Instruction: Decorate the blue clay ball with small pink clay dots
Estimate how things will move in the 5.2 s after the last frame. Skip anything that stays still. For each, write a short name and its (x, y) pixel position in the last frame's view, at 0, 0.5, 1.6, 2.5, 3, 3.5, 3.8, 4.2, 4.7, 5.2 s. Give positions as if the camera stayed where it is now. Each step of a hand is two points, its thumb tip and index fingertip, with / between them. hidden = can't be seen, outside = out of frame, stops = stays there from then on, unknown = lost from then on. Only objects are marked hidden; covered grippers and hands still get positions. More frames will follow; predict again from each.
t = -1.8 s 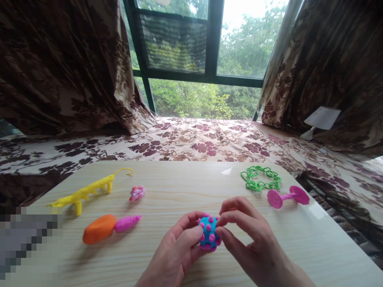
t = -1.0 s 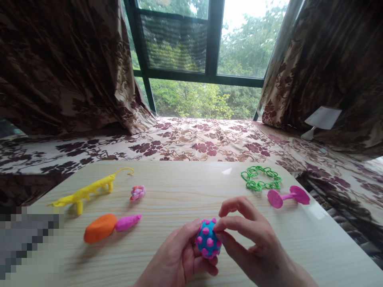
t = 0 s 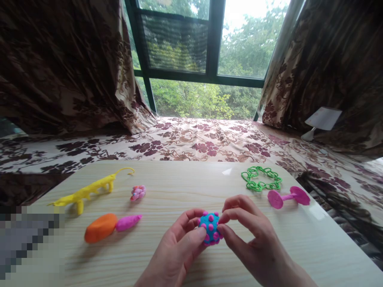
left hand: (208, 224)/(206, 212) (200, 216)/(213, 216) (206, 221)/(208, 212) (196, 213)/(219, 231) (199, 218)/(203, 207) (200, 217)/(206, 210) (201, 217)/(209, 212) (202, 220)/(206, 209) (214, 231)/(205, 210) (216, 233)/(206, 211)
right hand: (224, 228)/(221, 227) (231, 228)/(222, 222) (226, 227)/(218, 220) (219, 241)/(209, 215) (228, 226)/(221, 218) (226, 226)/(215, 217) (226, 227)/(214, 223) (231, 225)/(220, 215) (225, 225)/(221, 223) (228, 228)/(220, 226)

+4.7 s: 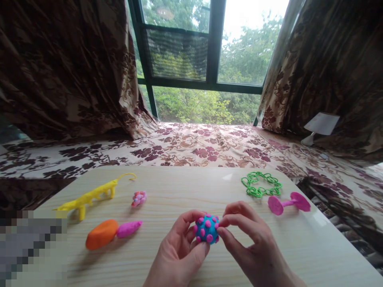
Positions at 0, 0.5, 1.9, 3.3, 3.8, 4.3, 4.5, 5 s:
blue clay ball with pink dots: (207, 230) (208, 230) (210, 237) (209, 239) (209, 236) (210, 232) (210, 233) (209, 239)
left hand: (214, 238)/(205, 216) (216, 239)/(206, 217) (208, 236)/(210, 220) (204, 229)/(214, 222) (204, 224)/(211, 220) (208, 232)/(203, 221) (208, 232)/(202, 221) (206, 229)/(204, 223)
right hand: (225, 231)/(221, 230) (228, 235)/(220, 232) (230, 239)/(217, 230) (226, 239)/(215, 231) (225, 235)/(214, 234) (222, 239)/(217, 234) (225, 236)/(215, 234) (224, 243)/(213, 237)

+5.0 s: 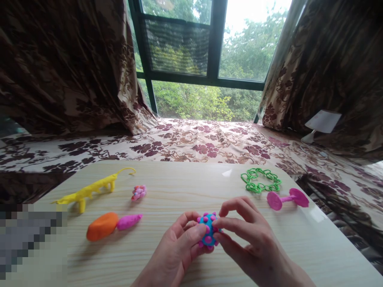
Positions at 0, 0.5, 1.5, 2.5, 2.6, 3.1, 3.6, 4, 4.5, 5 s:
left hand: (205, 222)/(204, 216) (204, 219)/(210, 222) (203, 219)/(204, 214) (214, 229)/(208, 216) (214, 230)/(209, 217) (218, 236)/(213, 218) (206, 219)/(207, 207) (208, 224)/(208, 211) (205, 218)/(207, 209) (206, 219)/(209, 212)
right hand: (223, 235)/(212, 230) (231, 231)/(218, 224) (227, 225)/(218, 222) (224, 231)/(215, 230) (224, 231)/(216, 231) (223, 230)/(214, 228) (231, 224)/(219, 217) (223, 231)/(218, 233) (224, 230)/(214, 225) (229, 225)/(219, 225)

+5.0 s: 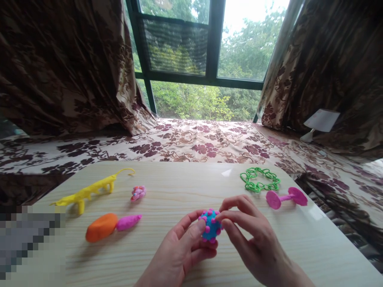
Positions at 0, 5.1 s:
blue clay ball with pink dots: (210, 226) (310, 227)
orange clay lump: (101, 227) (133, 260)
left hand: (205, 218)/(209, 212) (121, 283)/(123, 239)
right hand: (228, 224)/(218, 224) outside/(218, 259)

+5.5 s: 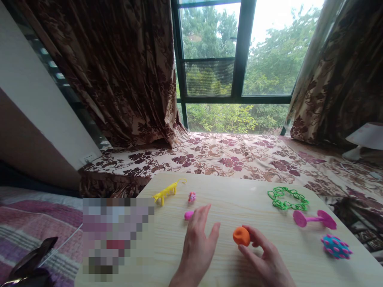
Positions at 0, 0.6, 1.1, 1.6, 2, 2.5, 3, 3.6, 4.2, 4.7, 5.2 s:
orange clay lump: (241, 236) (202, 199) (187, 199) stops
mottled pink and white clay lump: (191, 197) (178, 201) (171, 226) (236, 226) (250, 244) (240, 236) (245, 236) (247, 232) (239, 238) (238, 238) (242, 236)
left hand: (216, 221)/(212, 203) (177, 193)/(183, 193) (173, 206)/(172, 218) (227, 210)/(238, 213) (250, 242)/(251, 235) (236, 234)/(240, 232) (245, 236)/(249, 237) (250, 242)/(252, 238) (246, 240)/(245, 240) (238, 227)/(240, 234) (246, 236)/(243, 231)
right hand: (241, 245)/(240, 226) (203, 203)/(202, 195) (192, 196)/(191, 187) (245, 239)/(238, 229) (255, 238)/(251, 241) (245, 241)/(241, 229) (245, 230)/(241, 238) (249, 224)/(240, 227) (245, 225)/(244, 236) (243, 231)/(243, 241) (246, 222)/(237, 241)

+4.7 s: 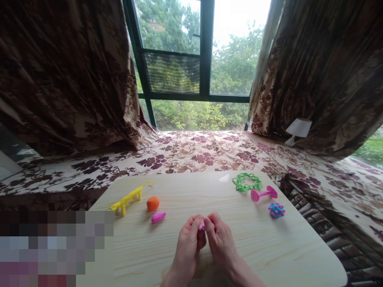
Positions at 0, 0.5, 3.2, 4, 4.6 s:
blue clay ball with pink dots: (276, 210) (276, 210) (276, 210) (258, 215) (243, 225)
mottled pink and white clay lump: (202, 227) (205, 225) (208, 225) (215, 219) hidden
left hand: (202, 217)/(205, 223) (209, 224)/(207, 220) unknown
right hand: (207, 220)/(208, 229) (209, 211)/(202, 231) (206, 236)/(200, 213) (271, 221)/(265, 204) (251, 235)/(248, 211)

